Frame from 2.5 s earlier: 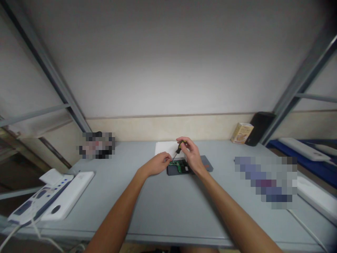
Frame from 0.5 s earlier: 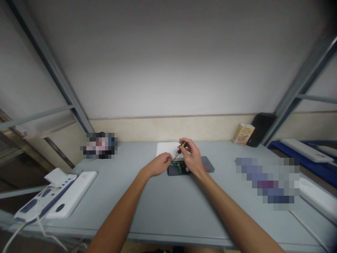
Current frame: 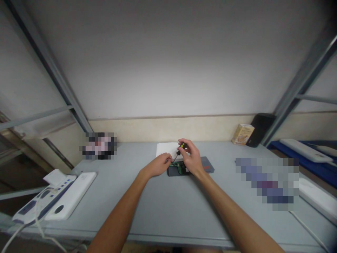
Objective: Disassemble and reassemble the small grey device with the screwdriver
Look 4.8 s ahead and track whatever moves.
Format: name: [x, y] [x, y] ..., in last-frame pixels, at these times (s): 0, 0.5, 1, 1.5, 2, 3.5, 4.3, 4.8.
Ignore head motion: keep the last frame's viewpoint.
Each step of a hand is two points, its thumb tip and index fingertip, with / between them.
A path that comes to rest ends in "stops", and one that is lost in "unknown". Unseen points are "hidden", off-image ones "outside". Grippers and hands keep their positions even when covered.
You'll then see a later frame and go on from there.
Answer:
black and yellow screwdriver: [179, 152] [179, 152] [179, 152] [179, 152] [178, 152] [185, 147] [192, 147] [191, 161]
left hand: [170, 160]/[173, 163] [170, 160]/[172, 163] [171, 160]/[173, 164] [171, 160]/[173, 163] [171, 160]/[173, 163] [170, 157]/[171, 158] [176, 153]/[176, 152] [175, 179]/[175, 161]
right hand: [180, 148]/[179, 141] [181, 148]/[179, 142] [181, 148]/[179, 142] [181, 148]/[178, 143] [180, 149]/[178, 144] [189, 142]/[190, 137] [188, 151]/[184, 145] [188, 172]/[181, 158]

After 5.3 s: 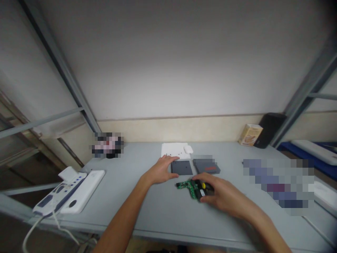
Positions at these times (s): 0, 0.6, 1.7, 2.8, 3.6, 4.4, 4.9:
black and yellow screwdriver: [209, 187] [205, 159] stops
left hand: [178, 177]/[179, 159] [180, 174]/[182, 160] [181, 179]/[185, 169] [185, 180]/[187, 175] [180, 172]/[183, 174] [174, 163]/[178, 163] [189, 183]/[191, 177]
right hand: [203, 200]/[193, 181] [200, 161]/[196, 157] stops

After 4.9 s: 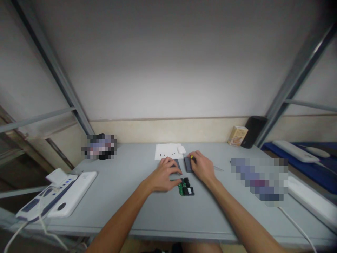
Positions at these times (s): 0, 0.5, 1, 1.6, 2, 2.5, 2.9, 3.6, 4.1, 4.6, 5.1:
black and yellow screwdriver: [197, 160] [197, 159] [196, 160] [198, 160] [196, 160] [197, 160] [196, 159] [196, 160] [200, 165] [199, 181] [188, 167]
green circuit board: [183, 187] [184, 186] [184, 186] [184, 186] [184, 186] [184, 186] [184, 186] [184, 186] [184, 186] [182, 174] [176, 165]
left hand: [182, 182]/[183, 176] [177, 171]/[179, 168] [166, 162]/[170, 163] [166, 161]/[169, 161] [165, 161]/[168, 161] [165, 161]/[168, 162] [164, 161]/[168, 161] [164, 161]/[167, 163] [166, 163]/[168, 163] [164, 163]/[161, 165] [162, 163]/[165, 163]
right hand: [193, 159]/[189, 158] [192, 159]/[189, 158] [192, 160]/[188, 158] [192, 159]/[189, 158] [193, 160]/[189, 159] [193, 160]/[189, 159] [192, 160]/[189, 158] [193, 160]/[189, 158] [193, 165]/[188, 164] [187, 182]/[182, 174] [180, 171]/[177, 165]

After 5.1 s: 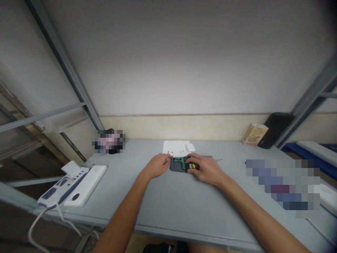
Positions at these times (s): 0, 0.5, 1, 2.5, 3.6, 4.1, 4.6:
black and yellow screwdriver: [198, 166] [197, 166] [196, 165] [195, 168] [203, 155] [197, 150] [197, 150]
left hand: [170, 160]/[172, 161] [171, 163]/[174, 163] [172, 162]/[172, 164] [174, 163]/[177, 158] [184, 181]/[186, 161] [184, 179]/[184, 161] [185, 175]/[185, 162]
right hand: [189, 170]/[186, 164] [189, 172]/[187, 166] [189, 171]/[187, 165] [187, 175]/[187, 169] [196, 155]/[193, 154] [200, 140]/[194, 142] [201, 141]/[199, 144]

